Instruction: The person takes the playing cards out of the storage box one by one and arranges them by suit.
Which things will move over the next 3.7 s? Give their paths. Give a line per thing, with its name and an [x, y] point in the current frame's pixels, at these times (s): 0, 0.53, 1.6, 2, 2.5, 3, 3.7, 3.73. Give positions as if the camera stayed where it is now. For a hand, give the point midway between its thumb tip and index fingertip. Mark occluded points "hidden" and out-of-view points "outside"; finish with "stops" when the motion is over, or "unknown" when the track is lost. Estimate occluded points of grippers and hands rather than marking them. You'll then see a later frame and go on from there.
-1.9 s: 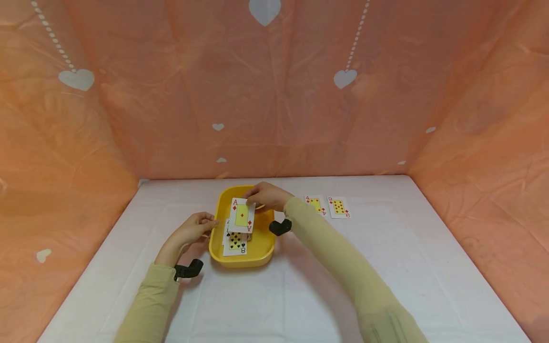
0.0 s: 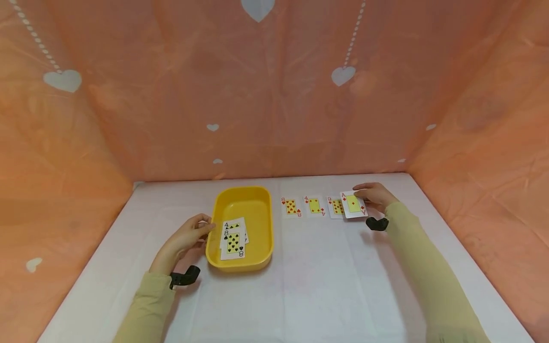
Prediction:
ace of diamonds card: [353, 204] [362, 204] [365, 204] [364, 206] stops
right hand: [351, 191] [360, 193] [363, 195] [363, 196] [363, 197] [363, 192] [323, 178] [323, 178]

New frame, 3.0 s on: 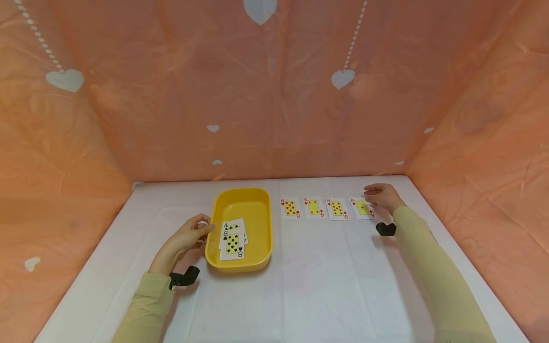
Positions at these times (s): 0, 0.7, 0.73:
right hand: [362, 194] [322, 180] [322, 180]

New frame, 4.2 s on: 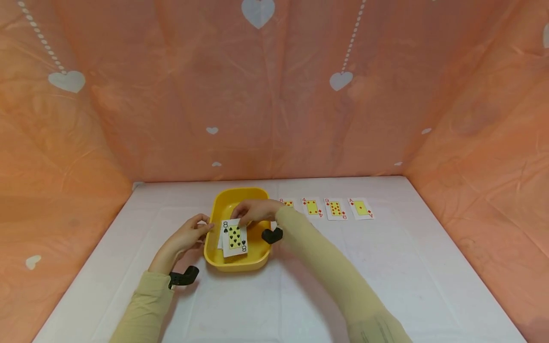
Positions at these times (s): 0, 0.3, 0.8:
eight of spades card: [234, 237] [242, 223] [268, 212]
right hand: [232, 227] [237, 212] [266, 199]

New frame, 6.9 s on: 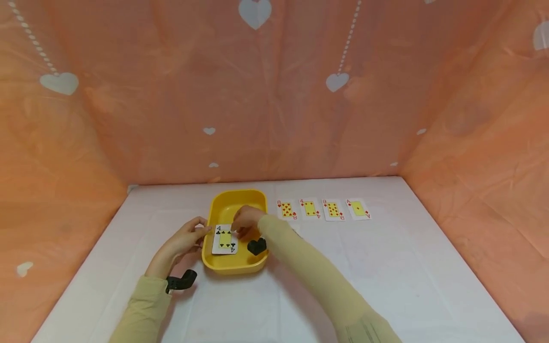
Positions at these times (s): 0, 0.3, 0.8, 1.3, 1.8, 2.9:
four of spades card: [226, 239] [226, 243] [227, 251] [229, 254] [233, 255] [235, 250]
right hand: [228, 229] [230, 235] [230, 239] [230, 241] [231, 244] [231, 236]

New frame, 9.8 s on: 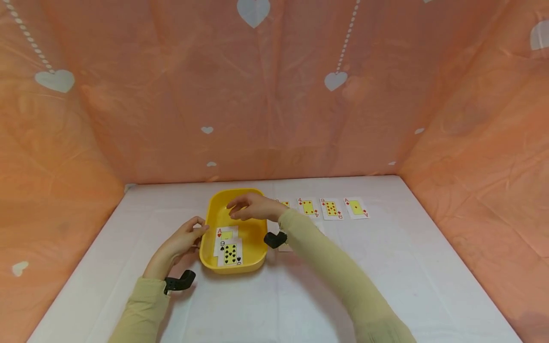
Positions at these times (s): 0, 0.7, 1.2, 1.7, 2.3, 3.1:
nine of spades card: [230, 253] [231, 255] [239, 256] [248, 251] [241, 253] [231, 243]
right hand: [226, 214] [222, 243] [224, 253] [233, 250] [237, 247] [229, 236]

